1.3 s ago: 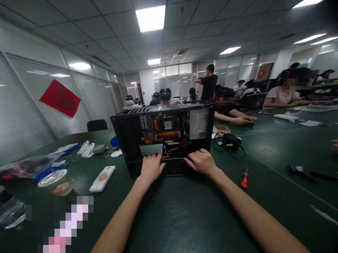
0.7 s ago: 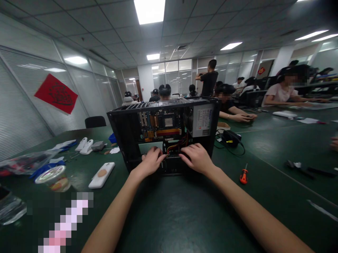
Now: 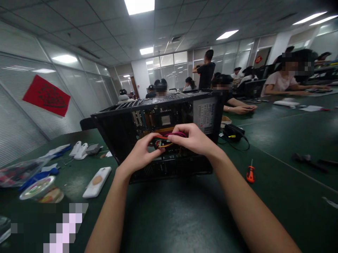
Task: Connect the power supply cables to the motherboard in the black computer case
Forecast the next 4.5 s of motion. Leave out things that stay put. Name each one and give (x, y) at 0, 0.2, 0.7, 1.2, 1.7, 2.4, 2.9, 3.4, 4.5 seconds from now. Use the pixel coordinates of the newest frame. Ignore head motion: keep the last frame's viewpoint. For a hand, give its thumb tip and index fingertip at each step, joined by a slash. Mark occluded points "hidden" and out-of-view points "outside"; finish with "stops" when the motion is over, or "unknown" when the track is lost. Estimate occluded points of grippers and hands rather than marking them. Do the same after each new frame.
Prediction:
multicolored power cable bundle: (165, 141) (165, 145) (169, 148) (171, 149) (171, 146) (168, 148) stops
left hand: (165, 151)/(164, 137) (164, 149)/(165, 136) (166, 151)/(166, 132) (167, 150)/(167, 136) (165, 148)/(164, 128) (159, 140)/(160, 134) (162, 143)/(163, 141) (164, 142)/(166, 141) (165, 145)/(166, 146)
right hand: (167, 138)/(173, 142) (164, 144)/(169, 147) (161, 139)/(164, 149) (163, 145)/(166, 152) (164, 145)/(164, 148) (167, 138)/(159, 133) (177, 139)/(174, 138) (175, 142)/(173, 140) (172, 142)/(170, 142)

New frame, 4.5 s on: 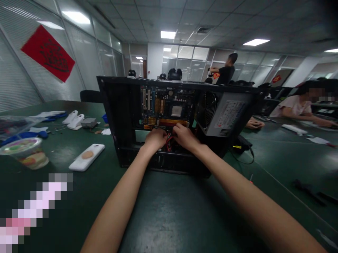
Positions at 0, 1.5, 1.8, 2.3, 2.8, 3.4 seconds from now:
multicolored power cable bundle: (170, 142) (170, 143) (169, 142) (171, 141) (172, 141) (177, 143)
left hand: (168, 136)/(167, 138) (169, 133)/(165, 135) (169, 131)/(166, 134) (168, 132)/(166, 136) (168, 131)/(166, 134) (159, 146)/(157, 149)
right hand: (175, 136)/(173, 135) (175, 136)/(174, 133) (176, 135)/(174, 133) (179, 134)/(175, 134) (179, 134)/(176, 132) (194, 162)/(198, 156)

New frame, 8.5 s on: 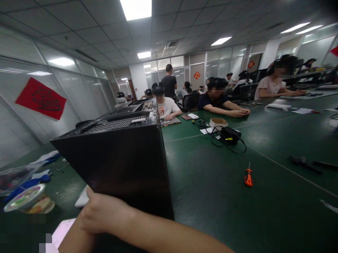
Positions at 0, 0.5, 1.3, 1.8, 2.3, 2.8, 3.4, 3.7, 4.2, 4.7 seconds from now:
black computer case: (124, 167) (135, 159) (165, 146) (162, 141) (163, 143) (164, 144) (165, 140) stops
multicolored power cable bundle: hidden hidden (185, 162) (185, 162) (185, 162) (185, 162) (185, 162) (185, 162) (172, 156) (165, 153)
right hand: (82, 216)/(87, 220) (99, 221)/(112, 222) (160, 184)/(162, 180) (177, 173)/(175, 166) (187, 166)/(193, 163) (187, 166)/(193, 165) (186, 166)/(191, 163) (164, 165)/(165, 151) (171, 140)/(165, 137) (168, 129)/(165, 129)

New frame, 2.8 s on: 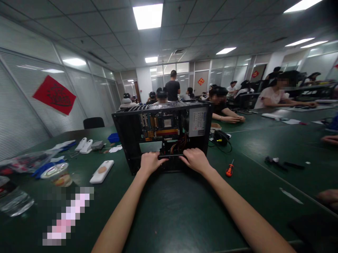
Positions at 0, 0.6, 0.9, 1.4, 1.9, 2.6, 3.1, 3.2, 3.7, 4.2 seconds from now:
multicolored power cable bundle: (176, 147) (176, 147) (176, 147) (169, 141) (164, 136) (160, 137) (161, 138) (161, 139) (162, 138) (164, 137)
left hand: (168, 158)/(158, 157) (168, 159)/(158, 157) (167, 158)/(159, 156) (165, 148)/(164, 139) (160, 141)/(161, 135) (161, 139)/(161, 130) (161, 138)/(162, 131) stops
right hand: (181, 156)/(186, 156) (180, 155)/(185, 154) (163, 152)/(164, 143) (170, 134)/(166, 132) (167, 124)/(166, 125) (165, 126)/(165, 125) (164, 130)/(162, 129) (164, 131)/(162, 130) (164, 132)/(162, 131) (165, 129)/(163, 128)

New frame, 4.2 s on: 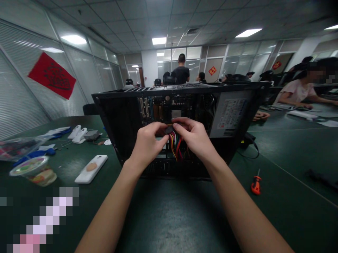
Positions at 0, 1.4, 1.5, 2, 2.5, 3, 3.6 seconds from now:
left hand: (167, 136)/(169, 130) (173, 137)/(173, 137) (172, 137)/(172, 136) (170, 139)/(170, 137) (169, 138)/(168, 138) (172, 139)/(168, 141) (170, 141)/(169, 146)
right hand: (172, 125)/(170, 122) (189, 139)/(186, 136) (188, 141)/(185, 138) (185, 144)/(184, 142) (184, 144)/(183, 142) (183, 145)/(182, 142) (178, 139)/(179, 138)

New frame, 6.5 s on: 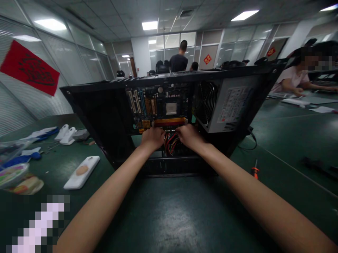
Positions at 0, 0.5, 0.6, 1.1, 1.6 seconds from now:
left hand: (164, 133)/(163, 136) (166, 133)/(163, 136) (166, 133)/(163, 136) (160, 135)/(159, 137) (171, 170)/(164, 154)
right hand: (178, 133)/(175, 133) (178, 132)/(177, 134) (179, 132)/(177, 134) (182, 138)/(187, 138) (213, 162)/(208, 155)

